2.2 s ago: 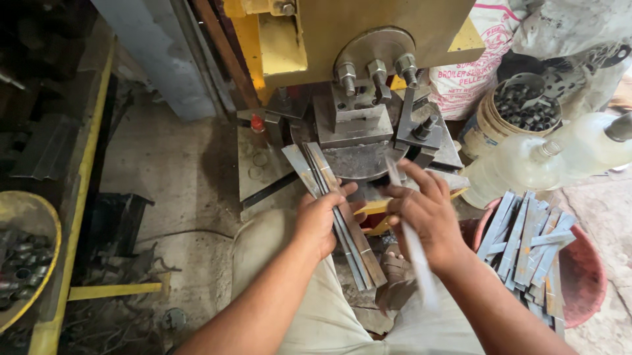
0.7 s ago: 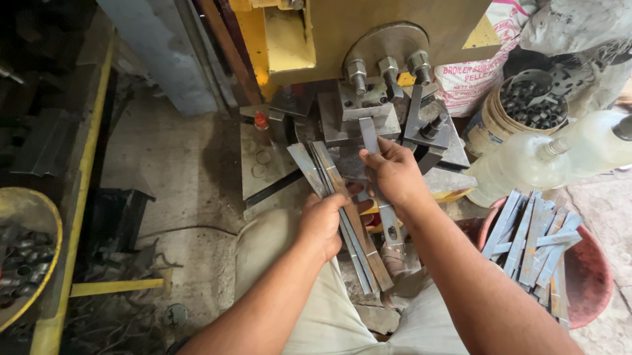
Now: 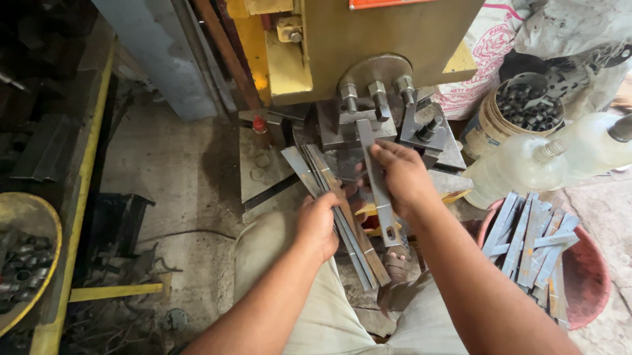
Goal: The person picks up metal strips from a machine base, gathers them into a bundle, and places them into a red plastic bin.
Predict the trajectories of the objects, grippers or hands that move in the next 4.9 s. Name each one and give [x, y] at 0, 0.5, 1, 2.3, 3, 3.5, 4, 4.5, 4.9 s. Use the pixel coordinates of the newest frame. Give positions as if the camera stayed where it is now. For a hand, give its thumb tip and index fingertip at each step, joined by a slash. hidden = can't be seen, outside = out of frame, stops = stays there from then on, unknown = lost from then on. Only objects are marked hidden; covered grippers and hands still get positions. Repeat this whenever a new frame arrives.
bundle of metal strips: [333, 215] [332, 213] [340, 218] [328, 211] [329, 213] [329, 213] [324, 210] stops
gray metal strip: [378, 183] [421, 220] hidden hidden hidden hidden hidden hidden hidden
rusty metal strip: [349, 215] [352, 210] [361, 215] [373, 190] [374, 189] [374, 190] [375, 186] [383, 244] [392, 252]
left hand: [338, 198]/[344, 184] [341, 200]/[344, 186] [350, 206]/[352, 194] [338, 201]/[341, 181] [337, 200]/[341, 180] [338, 201]/[340, 180] [332, 198]/[333, 179] [327, 196]/[326, 180] [327, 198]/[326, 181]
right hand: [377, 145]/[362, 145] [428, 210]/[416, 211] unknown

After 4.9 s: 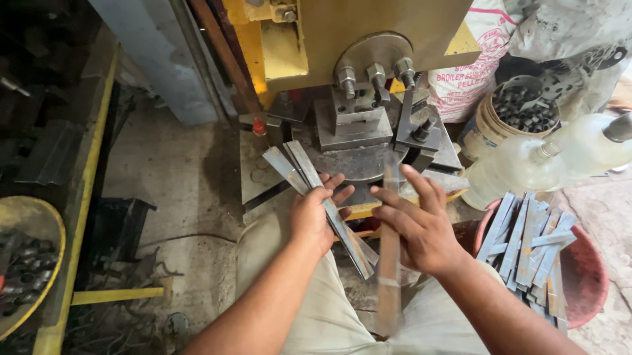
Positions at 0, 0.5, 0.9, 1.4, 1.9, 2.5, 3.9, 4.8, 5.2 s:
bundle of metal strips: [322, 205] [326, 206] [326, 206] [327, 208] [326, 208] [326, 208] [345, 212] [335, 211] [332, 208]
rusty metal strip: [390, 243] [392, 194] [393, 196] [382, 187] [376, 185] [377, 184] hidden hidden hidden
gray metal strip: hidden hidden hidden hidden hidden hidden [363, 210] [399, 195] [377, 185]
left hand: [327, 192]/[327, 176] [330, 192]/[330, 176] [332, 193]/[331, 176] [333, 194]/[333, 178] [332, 194]/[333, 178] [331, 193]/[332, 178] [354, 207]/[359, 187] [347, 205]/[353, 181] [346, 199]/[348, 181]
right hand: [386, 226]/[379, 210] [389, 205]/[392, 171] [388, 199]/[390, 169] [373, 178]/[378, 152] [363, 167]/[365, 141] [366, 165]/[370, 140] [600, 284]/[613, 273] [402, 194]/[394, 169] [379, 170]/[377, 148]

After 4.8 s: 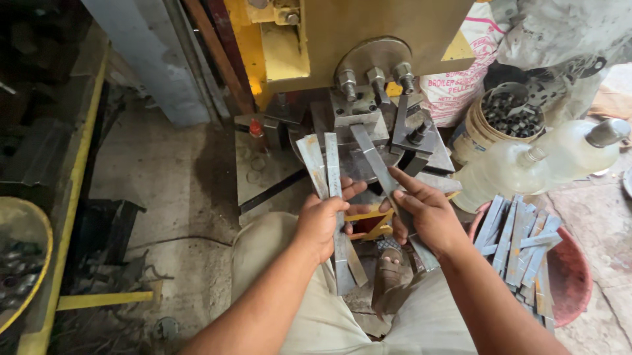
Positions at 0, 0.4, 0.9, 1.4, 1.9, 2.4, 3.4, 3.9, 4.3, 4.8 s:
gray metal strip: [393, 195] [372, 186] [370, 184] [372, 182] [373, 197] [384, 214] [375, 184] [373, 183] stops
left hand: [343, 205]/[349, 182] [342, 200]/[343, 182] [338, 199]/[339, 180] [338, 198]/[339, 179] [332, 194]/[330, 177] [330, 194]/[328, 178] [331, 194]/[329, 179] [332, 194]/[330, 179] [332, 194]/[330, 178] [330, 198]/[330, 176]
right hand: [396, 194]/[388, 170] [374, 171]/[372, 150] [370, 167]/[369, 146] [382, 160]/[369, 147] [373, 182]/[351, 166] [385, 210]/[382, 198] [358, 154]/[350, 149] [358, 149]/[348, 145] [361, 148]/[351, 149] [373, 142]/[360, 147]

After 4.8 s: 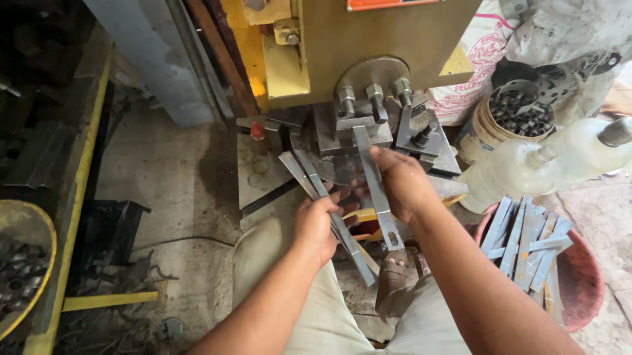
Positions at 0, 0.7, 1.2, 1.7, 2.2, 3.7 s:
bundle of metal strips: [329, 215] [349, 225] [343, 228] [340, 217] [331, 214] [330, 213]
gray metal strip: [377, 187] [619, 315] hidden hidden hidden hidden
gray metal strip: [333, 216] [362, 218] [367, 220] [378, 202] [374, 194] [378, 189]
left hand: [334, 205]/[334, 182] [355, 218]/[356, 190] [352, 220]/[356, 194] [348, 210]/[352, 184] [342, 204]/[349, 187] [341, 201]/[343, 184]
right hand: [379, 149]/[365, 154] [604, 306]/[608, 316] [404, 244]/[403, 216] [379, 202]/[368, 186] [372, 173]/[365, 161] [398, 169]/[399, 147]

